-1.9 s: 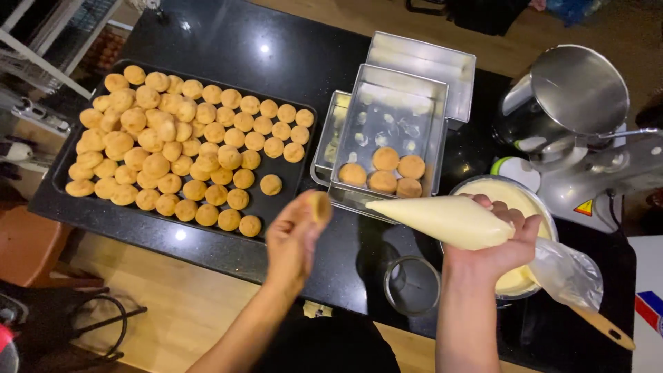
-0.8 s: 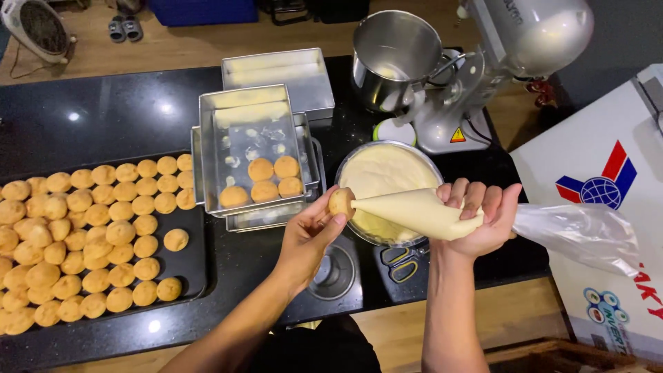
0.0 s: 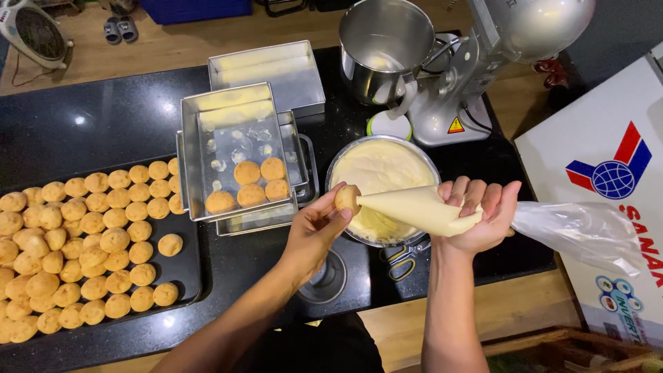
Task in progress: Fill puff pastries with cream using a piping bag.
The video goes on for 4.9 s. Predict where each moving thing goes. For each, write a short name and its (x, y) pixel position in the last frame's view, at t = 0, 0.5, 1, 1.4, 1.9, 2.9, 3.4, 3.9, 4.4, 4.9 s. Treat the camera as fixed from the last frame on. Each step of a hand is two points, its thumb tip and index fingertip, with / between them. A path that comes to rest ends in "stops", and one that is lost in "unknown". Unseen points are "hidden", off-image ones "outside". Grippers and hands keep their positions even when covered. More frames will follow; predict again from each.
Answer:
cream-filled piping bag: (430, 211) (437, 219) (456, 240) (482, 258) (485, 257) (500, 255) (489, 250) (452, 225) (367, 157) (390, 164)
round golden puff pastry: (347, 200) (358, 202) (371, 210) (389, 226) (375, 229) (391, 234) (354, 226) (220, 179) stops
left hand: (347, 213)/(346, 185) (359, 215)/(361, 190) (372, 220)/(374, 202) (383, 242)/(398, 214) (367, 248)/(380, 219) (386, 249)/(402, 227) (351, 248)/(365, 222) (215, 176)/(218, 157) (389, 142)/(376, 98) (414, 133)/(435, 155)
right hand: (522, 186)/(483, 220) (521, 205)/(485, 229) (535, 244)/(500, 254) (566, 278)/(528, 284) (571, 281)/(532, 283) (595, 274)/(552, 280) (585, 267)/(550, 272) (540, 223)/(502, 236) (353, 158)/(362, 146) (366, 174)/(379, 151)

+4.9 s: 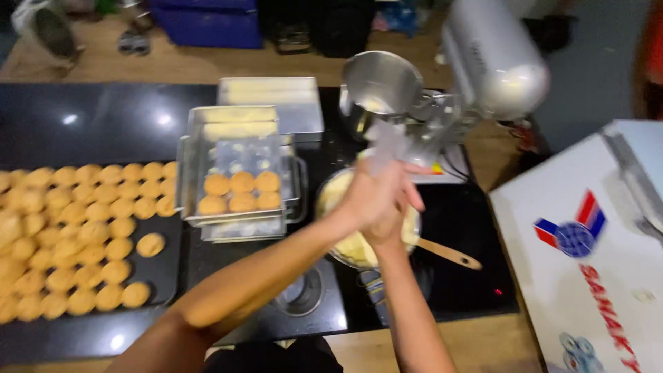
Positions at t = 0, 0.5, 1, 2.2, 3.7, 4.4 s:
cream-filled piping bag: (379, 192) (395, 214) (417, 232) (424, 262) (421, 254) (441, 267)
round golden puff pastry: (136, 294) (136, 294) (146, 288) (353, 232) (346, 235) (360, 240)
left hand: (401, 166)/(418, 187) (310, 212)/(304, 188) (155, 285)/(138, 289) (342, 235)/(352, 218) (341, 246)/(345, 221) (358, 248)/(362, 226)
right hand: (357, 199)/(370, 180) (409, 195)/(393, 190) (476, 220)/(454, 214) (497, 267)/(459, 267) (485, 231)/(457, 260) (509, 263)/(482, 282)

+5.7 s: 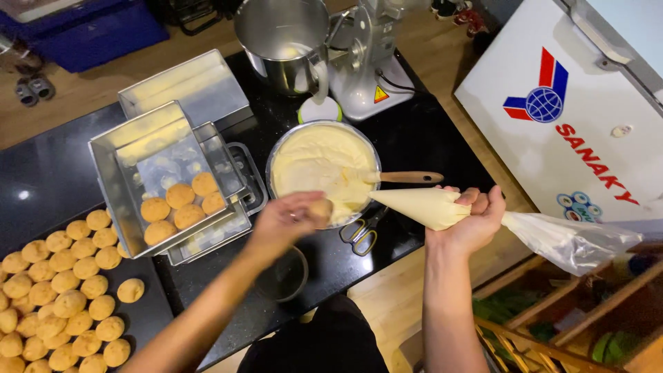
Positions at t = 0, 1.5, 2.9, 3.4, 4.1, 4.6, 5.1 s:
cream-filled piping bag: (435, 207) (294, 177) (178, 224) (206, 215) (281, 197) (319, 190) (368, 192)
round golden puff pastry: (320, 210) (192, 162) stops
round golden puff pastry: (102, 307) (102, 307) (101, 278) (144, 256) (217, 226) (254, 208) (297, 199)
left hand: (321, 232)/(326, 203) (104, 305)/(93, 309) (94, 295)/(94, 269) (138, 276)/(134, 249) (213, 241)/(209, 212) (250, 218)/(251, 196) (297, 207)/(299, 186)
right hand: (501, 191)/(472, 214) (310, 145)/(320, 166) (205, 154)/(204, 204) (238, 142)/(243, 194) (311, 129)/(317, 175) (357, 130)/(358, 172) (418, 154)/(404, 185)

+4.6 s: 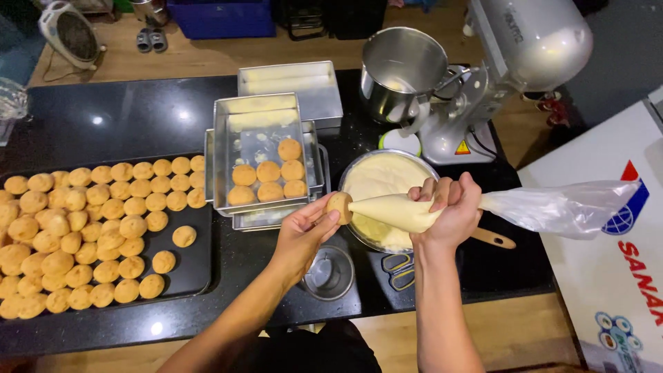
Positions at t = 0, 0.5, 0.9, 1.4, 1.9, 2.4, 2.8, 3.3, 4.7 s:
cream-filled piping bag: (412, 212) (441, 231) (483, 260) (477, 254) (460, 231) (400, 195) (368, 201) (344, 189) (384, 202)
round golden puff pastry: (339, 207) (372, 213) (379, 218) (385, 250) (261, 148) (258, 154) stops
round golden puff pastry: (180, 182) (180, 182) (180, 182) (180, 182) (180, 182) (175, 181) (172, 179) (182, 170) (314, 199)
left hand: (335, 215)/(338, 196) (372, 221)/(375, 203) (379, 228)/(384, 210) (377, 264)/(392, 243) (269, 154)/(259, 138) (153, 172)/(152, 173) (181, 181)/(172, 175) (178, 173)/(178, 164) (312, 213)/(311, 186)
right hand: (470, 174)/(455, 210) (501, 213)/(478, 236) (549, 260)/(520, 275) (547, 253)/(518, 269) (526, 222)/(501, 240) (454, 174)/(435, 201) (414, 171)/(401, 203) (402, 160)/(376, 180) (446, 158)/(425, 198)

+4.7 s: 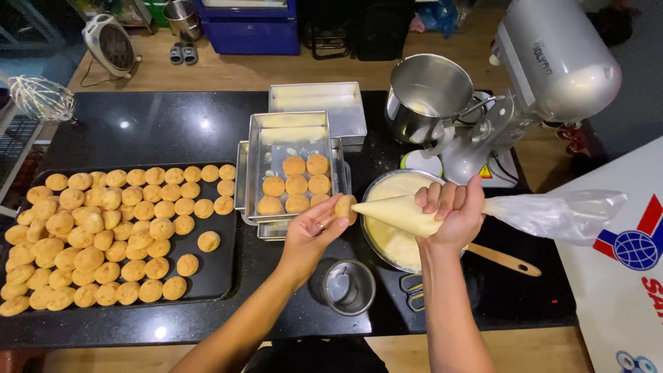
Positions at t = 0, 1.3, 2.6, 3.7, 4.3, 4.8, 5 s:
cream-filled piping bag: (416, 216) (440, 221) (503, 285) (479, 258) (472, 250) (396, 186) (413, 192)
round golden puff pastry: (346, 209) (374, 207) (409, 260) (277, 143) (274, 167) (262, 164) (262, 164)
left hand: (344, 223)/(343, 196) (372, 219)/(372, 195) (398, 272)/(417, 253) (274, 148)/(276, 137) (265, 167)/(266, 161) (427, 147)/(427, 162) (438, 132)/(463, 168)
right hand: (481, 177)/(458, 215) (515, 200)/(484, 227) (576, 292)/(545, 307) (549, 253)/(522, 274) (545, 241)/(517, 266) (382, 197)/(389, 188) (427, 178)/(417, 168)

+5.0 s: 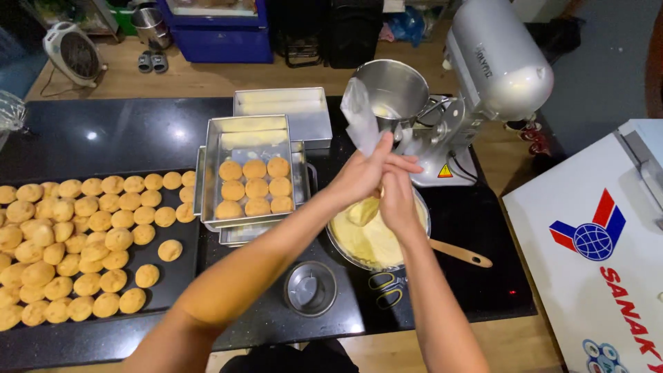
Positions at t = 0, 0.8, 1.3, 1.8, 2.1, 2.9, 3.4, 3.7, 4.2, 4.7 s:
cream-filled piping bag: (371, 192) (394, 207) (434, 222) (425, 244) (431, 283) (402, 243) (392, 233) stops
round golden puff pastry: (151, 198) (151, 198) (151, 198) (145, 195) (157, 196) (328, 217) (325, 218) (328, 222) (333, 224) (334, 225)
left hand: (388, 133)/(414, 166) (322, 143)/(305, 103) (140, 220)/(136, 208) (168, 198)/(165, 192) (135, 191)/(155, 187) (314, 220)/(325, 206) (312, 227)/(322, 209) (317, 230)/(326, 212) (324, 232)/(331, 214) (325, 232)/(334, 216)
right hand: (384, 177)/(376, 169) (418, 186)/(401, 183) (457, 210)/(453, 220) (484, 247)/(460, 244) (491, 302)/(462, 291) (481, 239)/(437, 254) (467, 217)/(427, 239) (459, 209)/(427, 236) stops

